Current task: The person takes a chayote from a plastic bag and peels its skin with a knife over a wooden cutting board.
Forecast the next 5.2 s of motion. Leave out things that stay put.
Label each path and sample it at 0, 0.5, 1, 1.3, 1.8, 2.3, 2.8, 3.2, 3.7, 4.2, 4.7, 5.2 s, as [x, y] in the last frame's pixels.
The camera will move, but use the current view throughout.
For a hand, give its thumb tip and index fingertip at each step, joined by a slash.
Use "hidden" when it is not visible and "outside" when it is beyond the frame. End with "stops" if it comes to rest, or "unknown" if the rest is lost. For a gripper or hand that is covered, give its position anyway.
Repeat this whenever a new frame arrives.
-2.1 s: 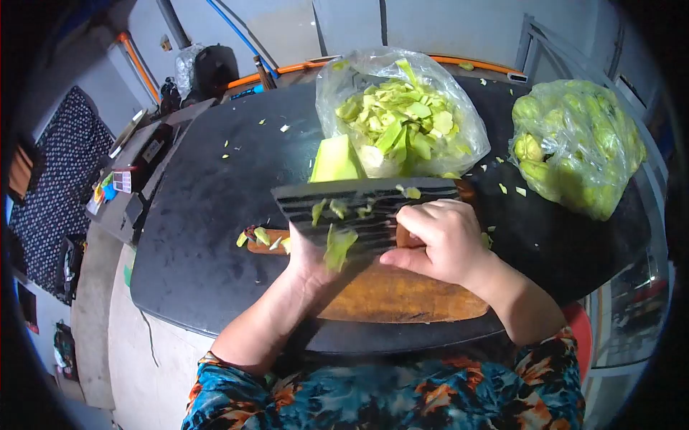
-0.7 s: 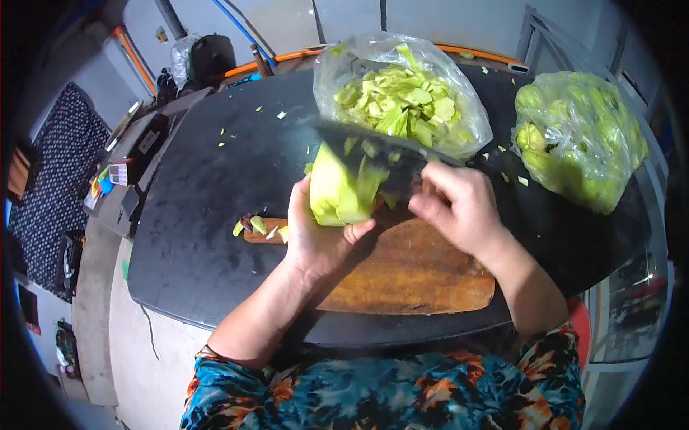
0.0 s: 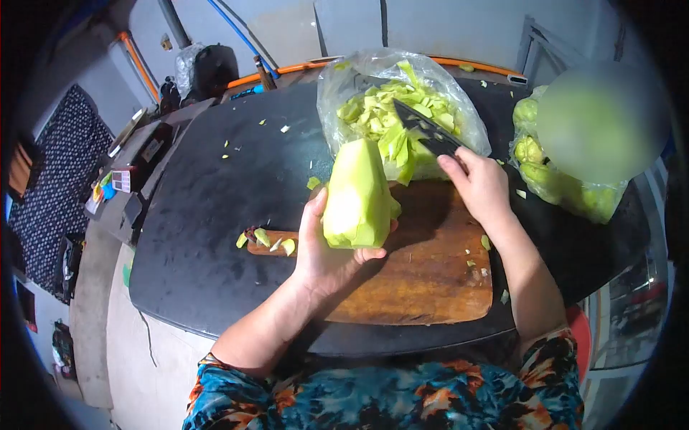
peeled green chayote: [356, 196] [351, 165] [359, 194] [354, 165] [337, 191] [348, 173] [348, 179] [344, 168] [336, 192] [340, 160] [347, 190] [345, 191]
black striped cleaver: [428, 131] [370, 216] [422, 129] [366, 218] [390, 155] [358, 233] [355, 240] [360, 225] [390, 175] [362, 217] [415, 128] [418, 133]
left hand: [318, 188]/[372, 182] [316, 195]/[362, 193] [329, 190]/[367, 184] [325, 199]/[362, 193] [300, 186]/[355, 179] [300, 182]/[361, 179] [307, 181]/[365, 176] [311, 180]/[353, 179] [299, 183]/[340, 174] [308, 191]/[356, 186] [302, 186]/[364, 180] [304, 185]/[362, 181]
right hand: [437, 158]/[459, 171] [380, 264]/[417, 242] [443, 160]/[459, 174] [380, 265]/[417, 243] [413, 198]/[439, 201] [370, 286]/[411, 258] [365, 293]/[406, 266] [366, 275]/[404, 252] [385, 219]/[421, 211] [379, 273]/[422, 247] [433, 165]/[451, 178] [427, 162]/[451, 175]

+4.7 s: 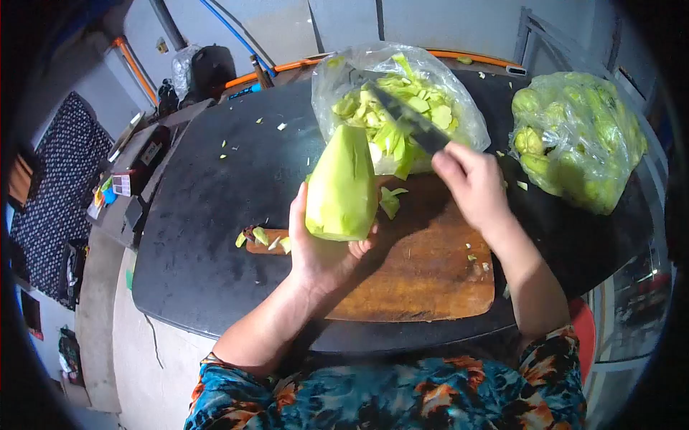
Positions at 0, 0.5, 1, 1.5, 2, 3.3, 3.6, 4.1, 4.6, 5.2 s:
peeled green chayote: [341, 186] [340, 187] [342, 150] [339, 156] [346, 200] [332, 218] [347, 185] [336, 181] [336, 183] [345, 165]
black striped cleaver: [409, 120] [414, 126] [367, 200] [359, 210] [383, 162] [376, 189] [345, 267] [346, 249] [400, 147] [357, 224]
right hand: [429, 158]/[449, 171] [423, 155]/[449, 168] [383, 251]/[422, 230] [375, 260]/[418, 240] [402, 213]/[435, 206] [399, 244]/[435, 223] [378, 315]/[409, 274] [372, 304]/[408, 264] [417, 177]/[442, 182] [376, 275]/[417, 250]

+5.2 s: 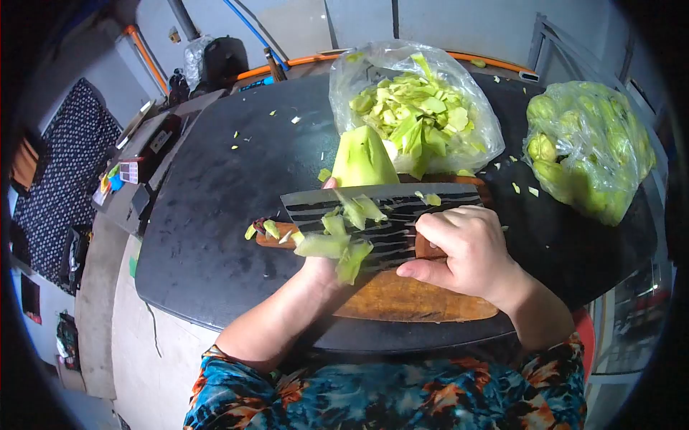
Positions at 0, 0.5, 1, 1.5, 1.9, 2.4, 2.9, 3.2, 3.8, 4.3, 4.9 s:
peeled green chayote: [364, 161] [370, 187] [359, 160] [356, 189] [361, 203] [368, 195] [365, 157] [367, 167] [351, 192] [360, 176] [362, 201]
black striped cleaver: [377, 221] [469, 115] [373, 226] [457, 112] [400, 165] [420, 142] [378, 216] [377, 226] [420, 135] [369, 229] [454, 105]
left hand: [322, 180]/[367, 181] [327, 178]/[378, 171] [313, 179]/[372, 167] [315, 178]/[373, 172] [338, 186]/[377, 173] [325, 180]/[378, 173] [320, 186]/[372, 179] [329, 175]/[391, 175] [322, 179]/[365, 167] [316, 174]/[382, 170] [315, 176]/[380, 176]
right hand: [394, 274]/[435, 250] [479, 136]/[492, 156] [400, 280]/[439, 252] [469, 137]/[485, 159] [418, 214]/[448, 207] [426, 184]/[458, 191] [402, 268]/[441, 246] [392, 275]/[434, 253] [440, 171]/[459, 183] [393, 278]/[434, 252] [474, 139]/[482, 159]

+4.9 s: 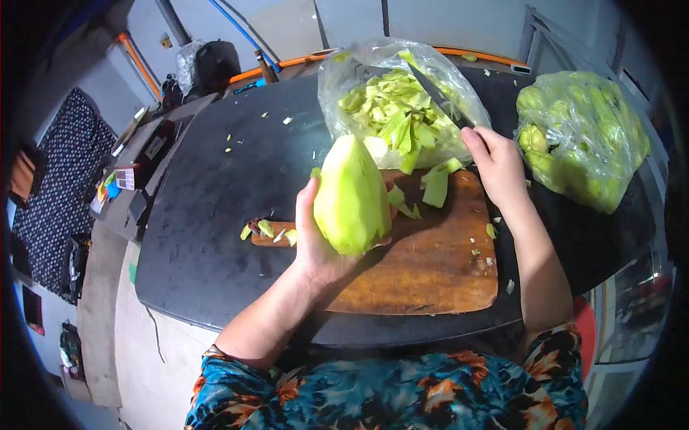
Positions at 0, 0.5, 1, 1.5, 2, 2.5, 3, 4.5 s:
peeled green chayote: [351, 197] [353, 166] [349, 193] [348, 182] [373, 209] [351, 187] [341, 180] [345, 180]
black striped cleaver: [439, 99] [359, 226] [410, 144] [415, 129] [420, 183] [442, 159] [406, 184] [369, 242]
left hand: [304, 174]/[368, 171] [311, 169]/[369, 165] [310, 174]/[368, 175] [359, 197]/[342, 156] [376, 238]/[360, 186] [322, 167]/[364, 169] [305, 164]/[357, 162] [305, 178]/[360, 171]
right hand: [460, 131]/[470, 151] [381, 277]/[413, 241] [412, 178]/[432, 166] [437, 156]/[454, 163] [448, 196]/[449, 174] [482, 188]/[485, 213] [446, 239]/[461, 242] [376, 278]/[412, 261]

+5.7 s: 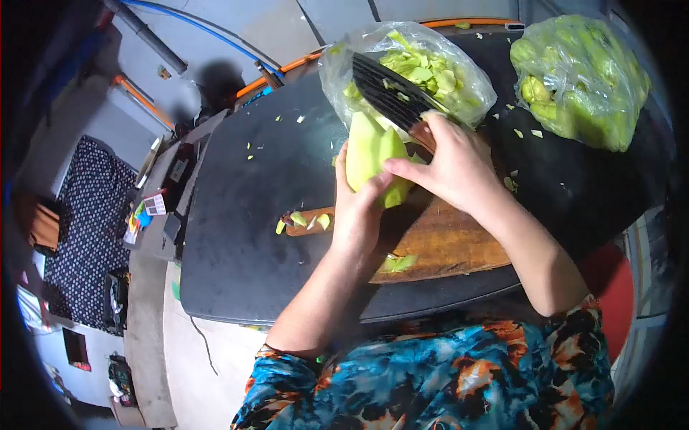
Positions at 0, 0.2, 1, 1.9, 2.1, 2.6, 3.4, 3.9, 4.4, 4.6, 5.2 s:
peeled green chayote: [372, 157] [363, 157] [363, 160] [363, 158] [368, 167] [364, 165] [368, 155] [367, 175] [371, 156] [370, 147] [373, 141]
black striped cleaver: [394, 95] [419, 83] [381, 226] [386, 209] [436, 112] [374, 221] [393, 210] [415, 141] [387, 213] [395, 198] [400, 192]
left hand: [388, 178]/[356, 140] [358, 166]/[362, 141] [325, 158]/[383, 149] [325, 159]/[376, 147] [330, 163]/[375, 150] [323, 163]/[381, 152] [330, 165]/[380, 152] [330, 166]/[368, 150] [333, 165]/[382, 150] [330, 167]/[375, 152] [342, 163]/[380, 154]
right hand: [389, 163]/[423, 136] [417, 130]/[442, 119] [393, 274]/[422, 243] [400, 254]/[424, 224] [441, 144]/[462, 145] [391, 265]/[421, 235] [408, 253]/[442, 228] [416, 176]/[447, 171] [405, 257]/[438, 229] [410, 240]/[442, 217] [411, 234]/[446, 213]

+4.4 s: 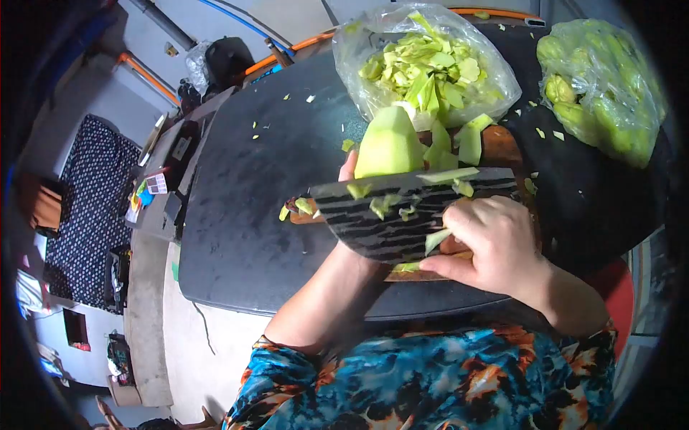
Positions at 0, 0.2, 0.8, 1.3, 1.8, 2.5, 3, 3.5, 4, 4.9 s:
peeled green chayote: [389, 145] [388, 135] [393, 129] [386, 155] [391, 140] [392, 174] [401, 136] [406, 160] [420, 169] [325, 149]
black striped cleaver: [405, 212] [415, 195] [421, 190] [464, 91] [410, 206] [436, 142] [419, 197] [457, 128] [460, 116] [442, 107]
left hand: [346, 152]/[402, 140] [342, 154]/[393, 141] [357, 152]/[398, 143] [347, 152]/[387, 135] [357, 147]/[406, 133] [358, 151]/[396, 141] [351, 155]/[398, 142] [365, 152]/[404, 140] [395, 164]/[412, 142] [328, 153]/[310, 135]
right hand: [422, 263]/[459, 235] [428, 244]/[465, 221] [430, 238]/[470, 218] [482, 113]/[498, 131] [424, 253]/[463, 227] [443, 184]/[477, 175] [437, 249]/[474, 222] [479, 171]/[502, 173] [471, 154]/[498, 157] [459, 131]/[486, 132]

